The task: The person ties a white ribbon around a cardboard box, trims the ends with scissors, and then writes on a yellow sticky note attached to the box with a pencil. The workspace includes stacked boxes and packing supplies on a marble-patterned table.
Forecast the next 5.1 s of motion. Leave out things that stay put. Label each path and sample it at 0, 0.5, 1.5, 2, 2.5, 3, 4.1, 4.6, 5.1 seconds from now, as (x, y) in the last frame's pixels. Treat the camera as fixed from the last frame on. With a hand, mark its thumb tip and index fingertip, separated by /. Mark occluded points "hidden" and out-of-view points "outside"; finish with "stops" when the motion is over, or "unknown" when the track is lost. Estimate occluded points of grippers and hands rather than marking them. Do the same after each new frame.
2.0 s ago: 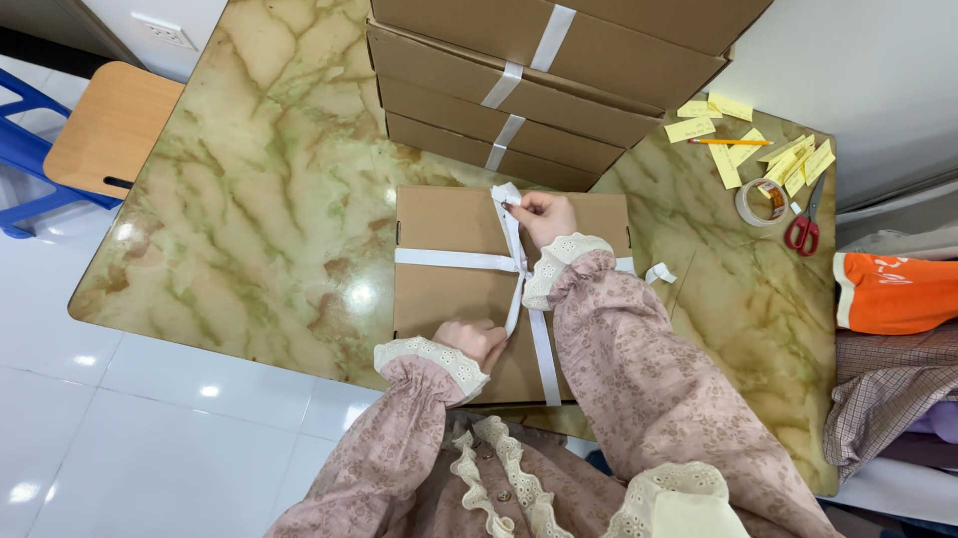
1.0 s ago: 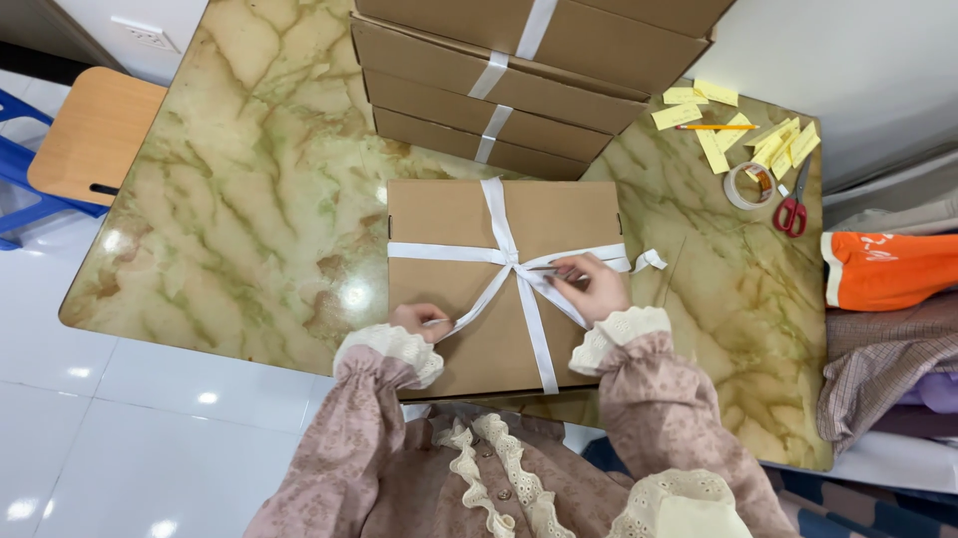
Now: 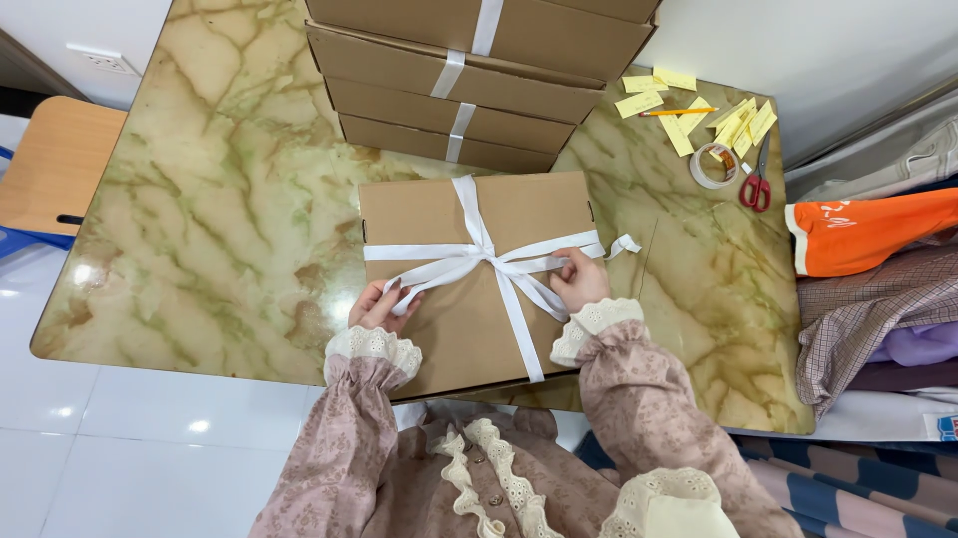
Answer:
flat brown cardboard box: (488, 279) (488, 279) (488, 279) (484, 278) (494, 281) (548, 281) (558, 287) stops
long white ribbon: (489, 256) (485, 252) (482, 250) (489, 254) (500, 253) (561, 248) (614, 267) (620, 262) (642, 249)
small white ribbon scrap: (624, 245) hidden hidden (580, 201) (596, 208) (656, 215) (677, 239) (691, 243) (700, 226)
left hand: (396, 282)/(396, 286) (382, 283)/(382, 287) (372, 275)/(369, 279) (375, 261)/(343, 255) (413, 257)/(376, 242) (480, 248)/(448, 232) (694, 207)/(709, 187) (690, 230)/(684, 231) (705, 212)/(698, 216)
right hand: (552, 278)/(554, 260) (572, 260)/(579, 258) (558, 213)/(554, 192) (585, 241)/(613, 222) (584, 247)/(611, 239) (647, 244)/(668, 243) (703, 228)/(713, 225) (722, 222)/(727, 216) (741, 215)/(748, 214)

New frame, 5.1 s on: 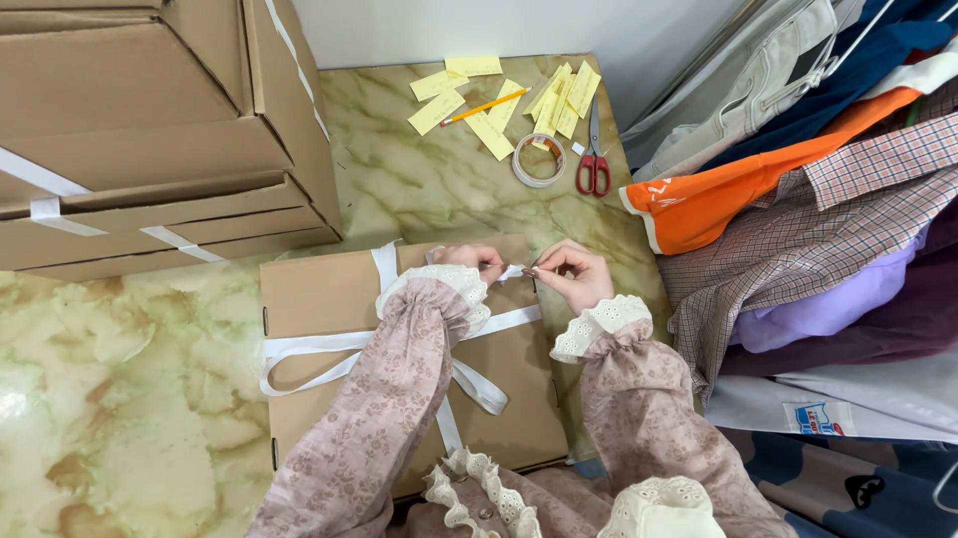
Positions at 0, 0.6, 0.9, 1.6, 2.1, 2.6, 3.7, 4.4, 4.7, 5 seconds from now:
left hand: (501, 270)/(496, 276) (497, 269)/(492, 278) (491, 268)/(486, 272) (497, 262)/(493, 262) (499, 261)/(496, 263) (491, 256)/(488, 258) (499, 257)/(498, 263) (506, 273)/(499, 280) (499, 266)/(496, 289) (503, 284)/(501, 292)
right hand: (532, 274)/(538, 271) (529, 287)/(534, 283) (534, 291)/(541, 289) (538, 289)/(546, 290) (540, 290)/(548, 291) (541, 288)/(549, 289) (518, 264)/(508, 263) (520, 286)/(518, 276) (524, 286)/(524, 279) (524, 286)/(523, 282)

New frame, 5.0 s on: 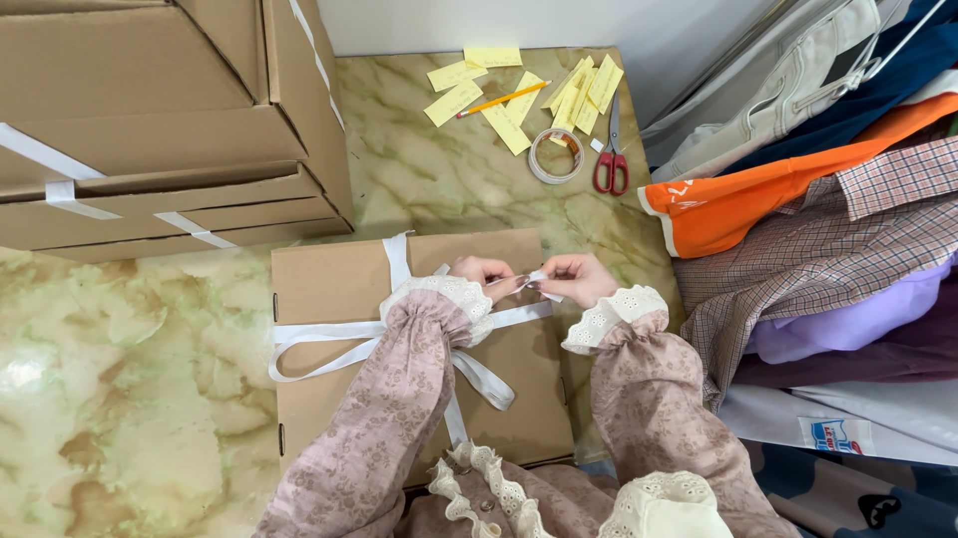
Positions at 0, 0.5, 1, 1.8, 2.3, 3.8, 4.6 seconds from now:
small white ribbon scrap: (542, 282) (541, 287) (592, 249) (583, 251) (559, 256) (517, 265) (518, 267)
left hand: (516, 284)/(513, 291) (516, 296)/(517, 305) (509, 289)/(509, 302) (529, 208)/(507, 208) (510, 186)/(496, 203) (511, 254)/(508, 260) (518, 257)/(509, 268)
right hand: (536, 286)/(536, 281) (537, 281)/(537, 277) (589, 243)/(594, 239) (576, 244)/(580, 239) (556, 249)/(557, 242) (522, 294)/(532, 262) (536, 264)/(534, 258)

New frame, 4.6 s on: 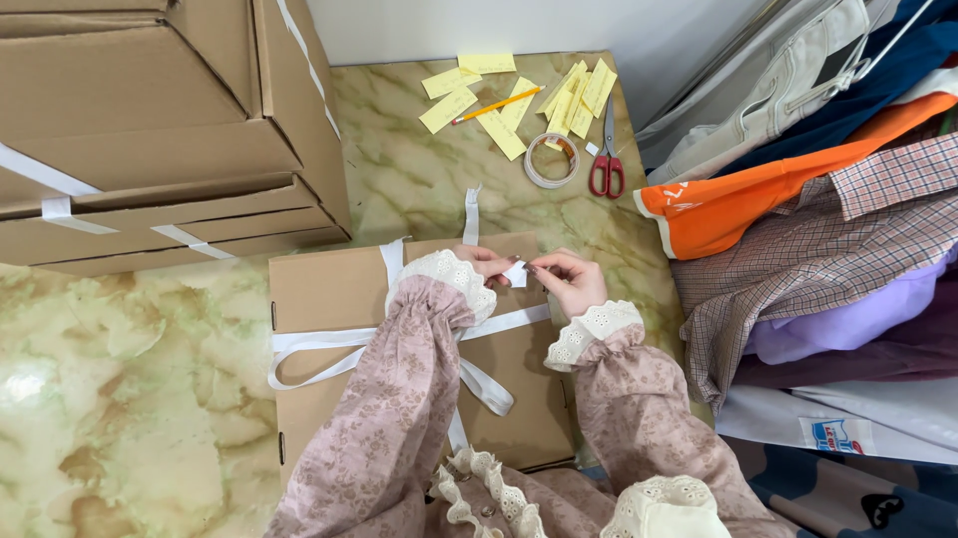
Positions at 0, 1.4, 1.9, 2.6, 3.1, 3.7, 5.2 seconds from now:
small white ribbon scrap: (515, 273) (516, 272) (517, 277) (515, 280) (513, 274) (530, 260) (600, 154)
left hand: (515, 264)/(506, 274) (513, 241)/(508, 274) (517, 265)/(512, 282) (513, 267)/(511, 275) (510, 266)/(511, 271) (529, 265)/(525, 265) (506, 239)/(504, 243)
right hand: (533, 269)/(531, 264) (529, 268)/(529, 263) (527, 271)/(526, 266) (529, 275)/(524, 268) (530, 279)/(523, 274) (523, 273)/(527, 282) (604, 161)/(608, 158)

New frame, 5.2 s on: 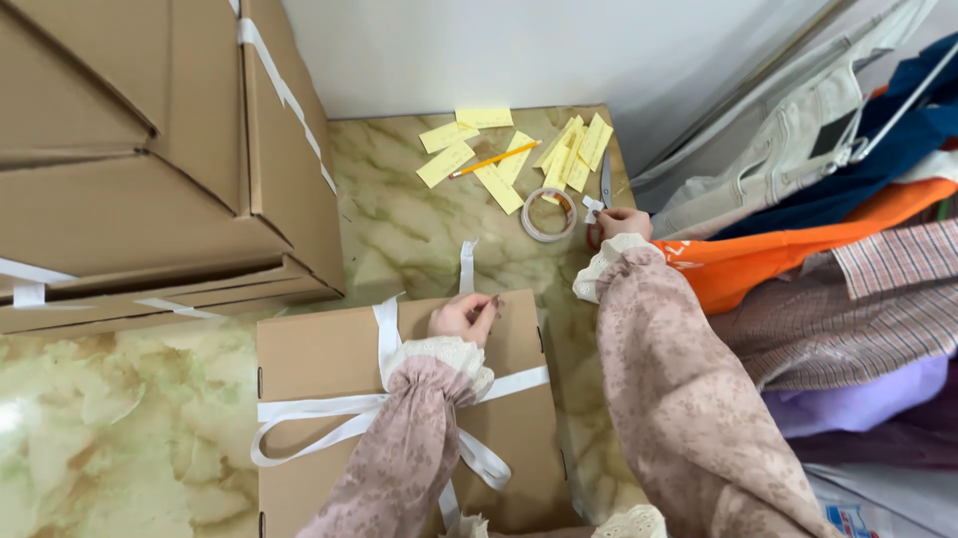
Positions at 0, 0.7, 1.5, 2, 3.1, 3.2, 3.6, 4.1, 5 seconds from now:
flat brown cardboard box: (407, 426) (413, 406) (413, 409) stops
small white ribbon scrap: (593, 209) (573, 206) stops
left hand: (497, 303)/(496, 307) (424, 291)/(427, 287) (327, 383)/(258, 375) (430, 308)/(405, 281) (438, 289)/(422, 271) stops
right hand: (598, 216)/(602, 212) (597, 213)/(613, 191) (499, 370)/(536, 321) (536, 232)/(544, 218) (507, 199)/(513, 182) (505, 200)/(508, 177) (536, 180)/(546, 161) (571, 176)/(576, 176) (569, 172)/(571, 172)

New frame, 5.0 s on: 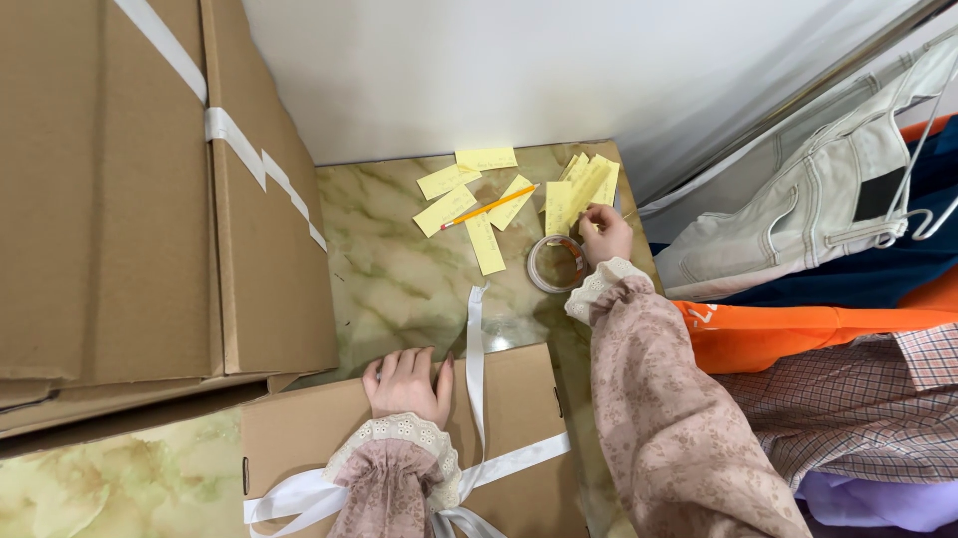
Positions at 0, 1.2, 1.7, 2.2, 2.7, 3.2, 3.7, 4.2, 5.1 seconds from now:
right hand: (584, 219)/(586, 219) (589, 229)/(600, 217) (602, 223)/(606, 219) (575, 208)/(582, 183) (554, 185)/(545, 187) (594, 166)/(597, 167) (604, 187)/(609, 198) (586, 205)/(603, 188) (494, 232)/(510, 225)

